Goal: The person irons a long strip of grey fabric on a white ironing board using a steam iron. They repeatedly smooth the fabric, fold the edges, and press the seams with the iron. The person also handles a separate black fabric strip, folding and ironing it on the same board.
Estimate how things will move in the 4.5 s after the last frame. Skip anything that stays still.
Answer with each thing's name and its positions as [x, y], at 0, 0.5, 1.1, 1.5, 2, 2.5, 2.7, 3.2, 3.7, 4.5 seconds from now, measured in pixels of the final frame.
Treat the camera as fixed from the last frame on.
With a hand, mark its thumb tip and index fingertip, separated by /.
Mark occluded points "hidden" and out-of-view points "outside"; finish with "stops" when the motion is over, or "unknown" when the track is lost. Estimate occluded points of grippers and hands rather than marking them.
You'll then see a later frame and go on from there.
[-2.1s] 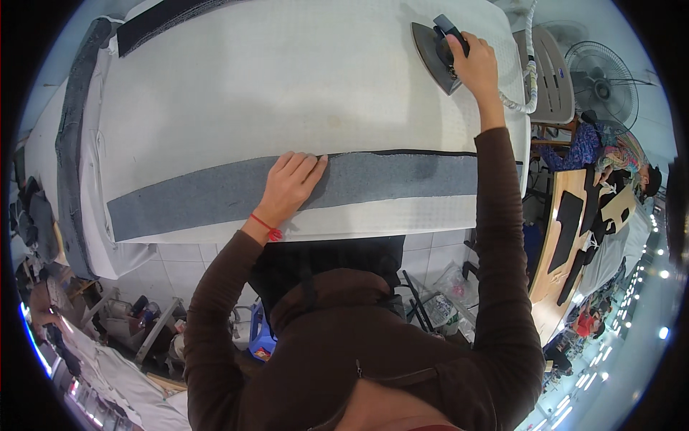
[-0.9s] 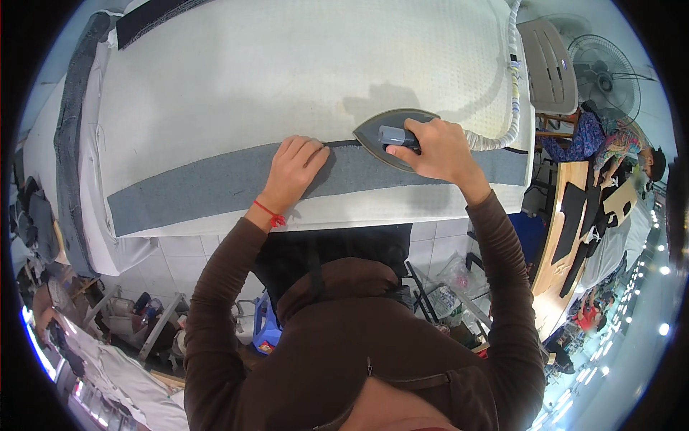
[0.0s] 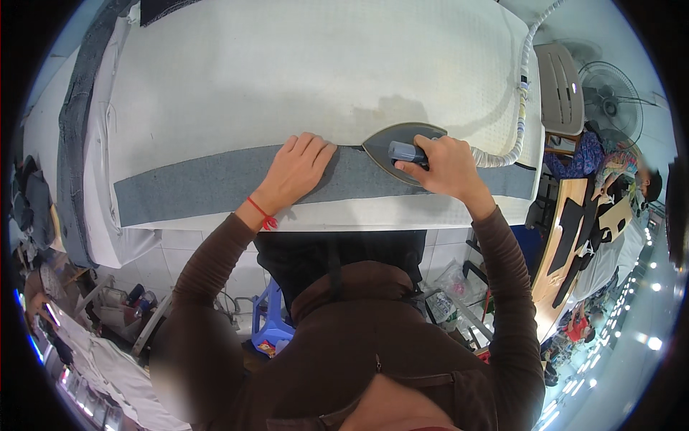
steam iron: [403, 152] [398, 154] [391, 154] [385, 155] [369, 158] [410, 147] [398, 150] [369, 147] [355, 150] [337, 152]
long grey fabric strip: [349, 173] [341, 175] [336, 176] [331, 175] [324, 176] [335, 174] [342, 173] [333, 176] [324, 178] [305, 182]
left hand: [320, 163]/[329, 148] [313, 163]/[321, 149] [284, 164]/[293, 147] [277, 167]/[289, 150] [281, 165]/[294, 148] [285, 165]/[305, 149] [294, 169]/[310, 152] [295, 172]/[308, 156] [279, 169]/[282, 156] [254, 171]/[261, 151]
right hand: [398, 166]/[424, 155] [394, 167]/[420, 157] [389, 169]/[413, 158] [384, 168]/[406, 157] [370, 174]/[395, 158] [413, 148]/[433, 148] [396, 154]/[420, 150] [364, 161]/[391, 148] [350, 168]/[380, 153] [335, 170]/[362, 154]

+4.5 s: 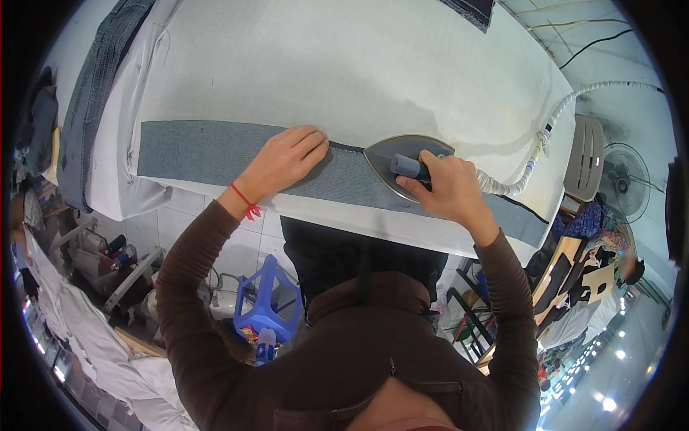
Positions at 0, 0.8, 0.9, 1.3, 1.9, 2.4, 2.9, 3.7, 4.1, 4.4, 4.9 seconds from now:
steam iron: [406, 165] [402, 157] [396, 156] [376, 154] [358, 149] [355, 145] [379, 154] [370, 146] [360, 146] [342, 140] [322, 139]
long grey fabric strip: [366, 183] [363, 180] [360, 179] [353, 185] [336, 181] [330, 181] [329, 174] [337, 175] [336, 181] stops
left hand: [314, 157]/[330, 139] [296, 153]/[309, 137] [294, 151]/[307, 136] [284, 152]/[294, 141] [258, 144]/[268, 128] [255, 145]/[265, 130] [254, 144]/[260, 132] [254, 149]/[265, 130] [255, 150]/[268, 130] [252, 147]/[260, 131] [238, 144]/[246, 127]
right hand: [400, 181]/[427, 173] [396, 172]/[424, 166] [389, 171]/[418, 164] [366, 170]/[400, 163] [348, 164]/[381, 155] [343, 161]/[375, 151] [371, 165]/[402, 158] [359, 156]/[391, 147] [349, 161]/[380, 149] [328, 155]/[363, 142] [309, 155]/[345, 141]

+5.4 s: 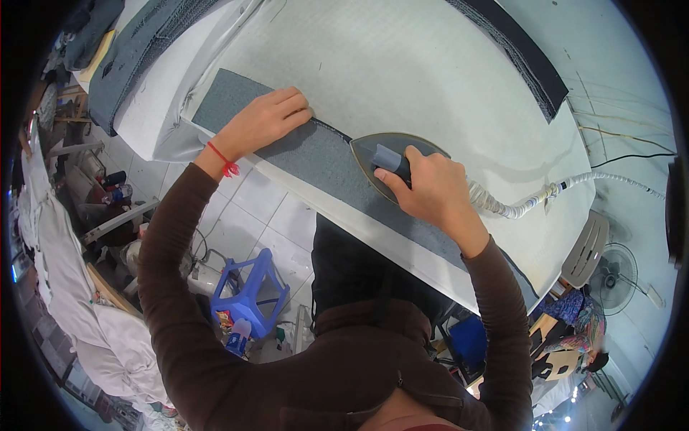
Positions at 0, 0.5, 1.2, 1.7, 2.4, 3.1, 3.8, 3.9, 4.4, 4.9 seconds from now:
steam iron: [392, 162] [388, 158] [367, 145] [441, 168] [515, 138] stops
long grey fabric strip: [394, 212] [390, 209] [381, 204] [387, 199] [454, 240] [470, 251] stops
left hand: [293, 123]/[307, 112] [293, 125]/[301, 117] [279, 115]/[294, 102] [281, 114]/[286, 103] [335, 127]/[332, 121] [327, 130]/[332, 122] [330, 134]/[336, 127] [331, 136]/[338, 128] [335, 138]/[343, 132] [336, 138]/[343, 131]
right hand: [381, 174]/[412, 171] [375, 169]/[409, 167] [351, 151]/[390, 152] [441, 164]/[462, 167] [530, 312]/[529, 311] [527, 287]/[527, 294] [528, 286]/[529, 292] [528, 287]/[529, 292] [529, 285]/[531, 292] [533, 290]/[534, 291]

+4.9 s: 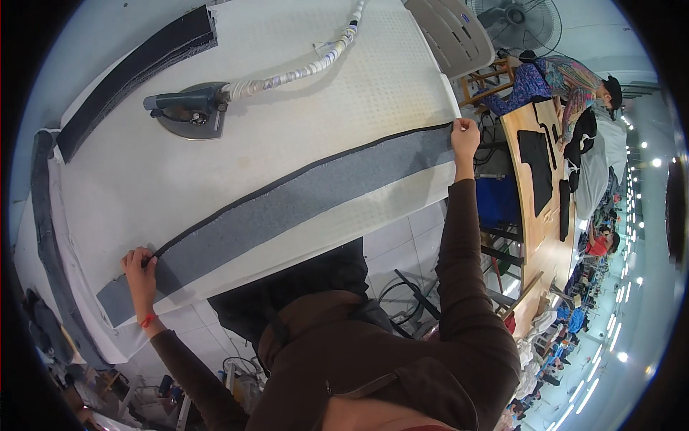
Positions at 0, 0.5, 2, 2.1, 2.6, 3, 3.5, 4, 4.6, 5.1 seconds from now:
long grey fabric strip: [296, 198] [297, 198] [257, 227] [237, 239] [184, 267] [202, 245] [221, 241] [217, 238] [220, 237] [225, 234]
left hand: [152, 260]/[148, 254] [152, 260]/[148, 254] [192, 233]/[176, 223] [165, 255]/[146, 249] [166, 243]/[157, 230] [187, 242]/[182, 232] [190, 240]/[187, 228] [196, 229]/[192, 224] [197, 231]/[196, 221] [206, 241]/[200, 225]
right hand: [455, 121]/[458, 119] [457, 121]/[458, 117] [461, 116]/[459, 103] [373, 149]/[367, 132] [247, 214]/[238, 209] [271, 227]/[262, 224] [224, 222]/[216, 218] [216, 219]/[213, 214] [217, 218]/[211, 215] [221, 228]/[211, 217]

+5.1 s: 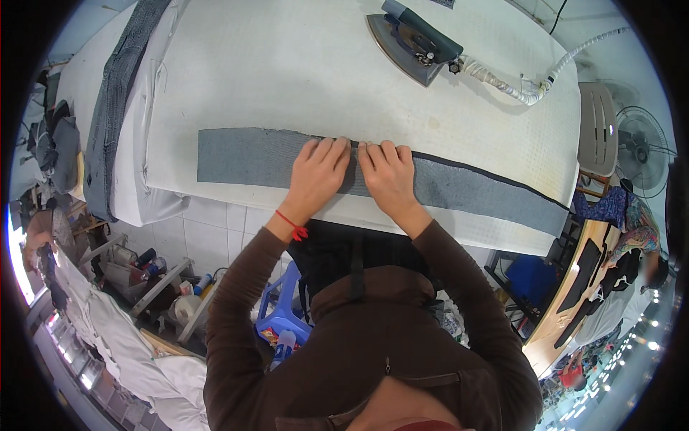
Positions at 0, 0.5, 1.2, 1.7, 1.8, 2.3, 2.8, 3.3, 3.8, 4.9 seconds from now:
steam iron: [413, 43] [413, 43] [404, 43] [428, 105] [432, 138] [419, 153] [408, 155] [398, 154] [389, 151] [376, 148]
long grey fabric strip: [423, 180] [425, 181] [406, 182] [406, 182] [406, 182] [406, 182] [406, 182] [406, 182] [388, 185] [364, 184]
left hand: [341, 163]/[348, 145] [366, 179]/[361, 148] [373, 177]/[363, 146] [371, 175]/[362, 146] [370, 174]/[362, 146] [356, 172]/[354, 146] [337, 167]/[347, 144] [329, 165]/[336, 142] [310, 153]/[321, 135] [298, 156]/[309, 141]
right hand: [366, 161]/[364, 146] [373, 177]/[369, 151] [398, 20]/[416, 12] [423, 82]/[448, 93] [429, 118]/[454, 125] [408, 165]/[435, 159] [396, 168]/[425, 161] [386, 166]/[414, 159] [375, 164]/[405, 156] [363, 163]/[394, 153]

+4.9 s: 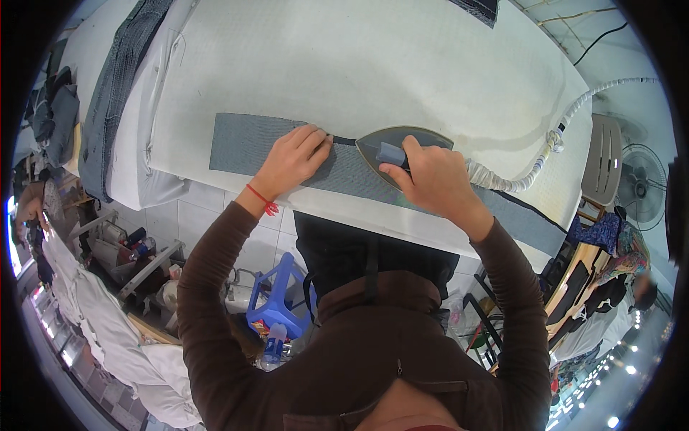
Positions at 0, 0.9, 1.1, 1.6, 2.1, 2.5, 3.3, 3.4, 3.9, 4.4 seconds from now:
steam iron: [398, 155] [380, 146] [373, 142] [413, 149] [381, 144] [357, 134] [345, 136] [354, 137] [348, 136] [323, 129]
long grey fabric strip: [403, 198] [355, 192] [358, 196] [353, 193] [357, 194] [351, 190] [350, 201] [349, 203] [333, 193] [317, 194]
left hand: [316, 152]/[330, 138] [304, 142]/[306, 127] [301, 138]/[303, 124] [286, 141]/[297, 127] [285, 143]/[294, 129] [283, 144]/[292, 131] [270, 133]/[277, 118] [268, 133]/[275, 120] [263, 138]/[271, 123] [257, 139]/[264, 124]
right hand: [385, 169]/[415, 162] [369, 159]/[398, 149] [362, 153]/[391, 142] [407, 152]/[431, 143] [371, 152]/[397, 141] [345, 148]/[373, 134] [330, 147]/[361, 133] [339, 148]/[370, 134] [334, 148]/[363, 135] [310, 141]/[342, 126]

